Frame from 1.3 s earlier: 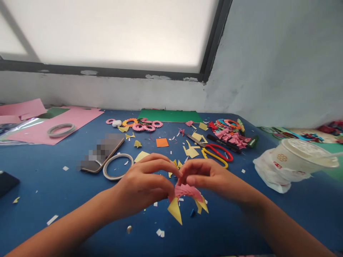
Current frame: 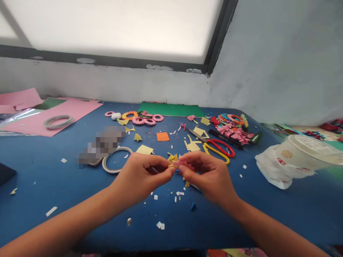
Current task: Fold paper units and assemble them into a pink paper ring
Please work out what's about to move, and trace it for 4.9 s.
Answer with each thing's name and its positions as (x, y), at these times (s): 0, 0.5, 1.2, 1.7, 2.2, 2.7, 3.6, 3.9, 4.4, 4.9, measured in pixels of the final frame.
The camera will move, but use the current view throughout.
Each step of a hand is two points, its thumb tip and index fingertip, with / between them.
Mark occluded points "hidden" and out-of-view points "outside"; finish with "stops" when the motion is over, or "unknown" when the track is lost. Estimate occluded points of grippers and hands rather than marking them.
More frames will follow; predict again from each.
pink and yellow folded paper arc: (177, 166) (179, 166) (179, 167) (185, 172) (188, 181) (186, 184) (182, 182) (181, 183) (183, 182) (184, 182)
left hand: (177, 170)/(176, 173) (177, 166)/(180, 166) (179, 168)/(178, 173) (177, 163)/(181, 172) (180, 173)/(181, 184) (181, 175)/(181, 187) (179, 174)/(181, 177) stops
right hand: (179, 167)/(177, 161) (182, 166)/(177, 159) (179, 173)/(174, 162) (184, 164)/(176, 158) (182, 169)/(177, 167) (179, 172)/(175, 170) (179, 173)/(172, 170) (180, 175)/(172, 171) (181, 172)/(175, 167) (181, 169)/(174, 167)

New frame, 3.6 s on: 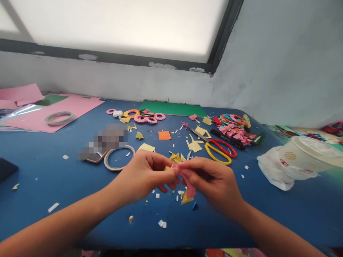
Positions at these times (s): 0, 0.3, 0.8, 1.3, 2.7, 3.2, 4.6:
pink and yellow folded paper arc: (186, 181) (185, 181) (187, 181) (188, 180) (186, 170) (176, 149) (172, 145)
blue and silver drawing compass: (198, 186) (198, 186) (198, 186) (198, 186) (198, 186) (182, 166) (195, 164)
left hand: (182, 173)/(184, 175) (182, 172)/(184, 175) (183, 169)/(185, 174) (182, 169)/(184, 173) (179, 161)/(180, 166) (169, 148)/(165, 150) (170, 149)/(170, 141)
right hand: (183, 171)/(176, 169) (183, 173)/(176, 170) (185, 170)/(178, 165) (185, 168)/(177, 166) (191, 157)/(183, 153) (187, 167)/(190, 169) (190, 152)/(185, 153)

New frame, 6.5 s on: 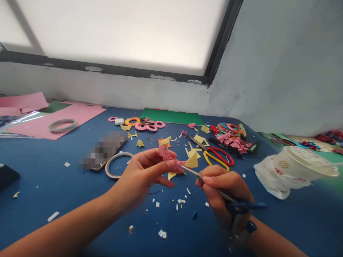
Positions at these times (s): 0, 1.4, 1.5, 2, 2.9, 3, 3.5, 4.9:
pink and yellow folded paper arc: (171, 159) (173, 158) (174, 161) (177, 165) (175, 171) stops
blue and silver drawing compass: (236, 208) (262, 209) (257, 199) (230, 190) (227, 188) (230, 185) (231, 191) (255, 183)
left hand: (178, 162)/(179, 159) (176, 160)/(177, 160) (177, 162)/(177, 160) (181, 169)/(179, 166) (182, 178)/(173, 178) (182, 172)/(175, 175) (185, 175)/(181, 172) (186, 185)/(177, 188)
right hand: (202, 185)/(204, 186) (226, 178)/(221, 177) (230, 174)/(221, 171) (189, 174)/(205, 176) (186, 176)/(200, 180) (191, 173)/(202, 176) (188, 175)/(202, 179) (236, 171)/(206, 183)

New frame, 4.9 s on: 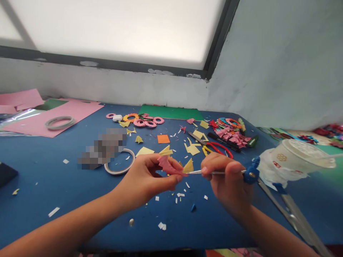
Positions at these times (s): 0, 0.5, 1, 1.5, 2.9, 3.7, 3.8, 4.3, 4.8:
pink and yellow folded paper arc: (173, 166) (172, 167) (174, 170) (174, 174) (173, 167) (172, 165) (170, 165) (171, 168) (177, 180)
blue and silver drawing compass: (252, 175) (242, 180) (238, 173) (245, 185) (243, 173) (231, 192) (232, 189) stops
left hand: (184, 179)/(175, 182) (185, 179)/(179, 180) (185, 183)/(185, 180) (185, 185)/(187, 183) (185, 177)/(183, 175) (184, 174)/(183, 174) (184, 171)/(183, 174) (180, 176)/(179, 174) (185, 174)/(181, 173)
right hand: (233, 163)/(203, 176) (222, 167)/(197, 178) (218, 161)/(197, 180) (213, 173)/(196, 187) (208, 161)/(202, 158) (190, 168)/(198, 173) (190, 167)/(198, 170) (185, 171)/(193, 172) (187, 172)/(194, 171)

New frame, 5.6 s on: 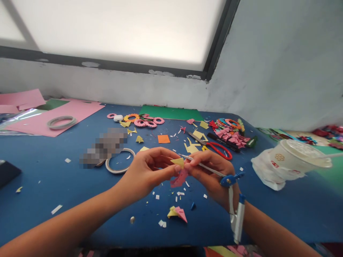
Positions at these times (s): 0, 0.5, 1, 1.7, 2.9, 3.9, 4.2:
pink and yellow folded paper arc: (180, 173) (178, 174) (176, 170) (173, 157) (173, 164) (176, 162) (176, 162)
blue and silver drawing compass: (228, 182) (223, 181) (210, 167) (186, 183) stops
small pink and yellow folded paper segment: (177, 213) (177, 213) (177, 213) (172, 213) (192, 156) (184, 159) (183, 160)
left hand: (182, 169)/(180, 163) (181, 168)/(180, 170) (176, 165)/(177, 163) (175, 163)/(176, 147) (179, 162)/(179, 160) (182, 163)/(178, 161) (181, 164)/(177, 162)
right hand: (187, 168)/(192, 167) (184, 169)/(187, 171) (191, 156)/(188, 156) (175, 227)/(174, 217) (196, 159)/(196, 153) (185, 164)/(186, 163) (183, 167)/(185, 166)

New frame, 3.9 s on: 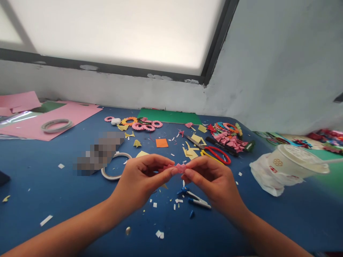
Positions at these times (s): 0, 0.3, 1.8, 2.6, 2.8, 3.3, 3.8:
pink and yellow folded paper arc: (175, 170) (175, 170) (180, 206) (181, 207) (182, 212) stops
small pink and yellow folded paper segment: (183, 169) (182, 170) (186, 214) (187, 216) (189, 219) (193, 221) (189, 220)
left hand: (180, 171)/(176, 169) (180, 171)/(176, 169) (173, 212)/(185, 215) (176, 210)/(186, 212) (177, 216)/(183, 218) (178, 218)/(182, 222) (177, 216)/(181, 223)
right hand: (184, 172)/(185, 171) (182, 174)/(184, 173) (194, 211)/(190, 213) (192, 211)/(190, 213) (198, 216)/(192, 216) stops

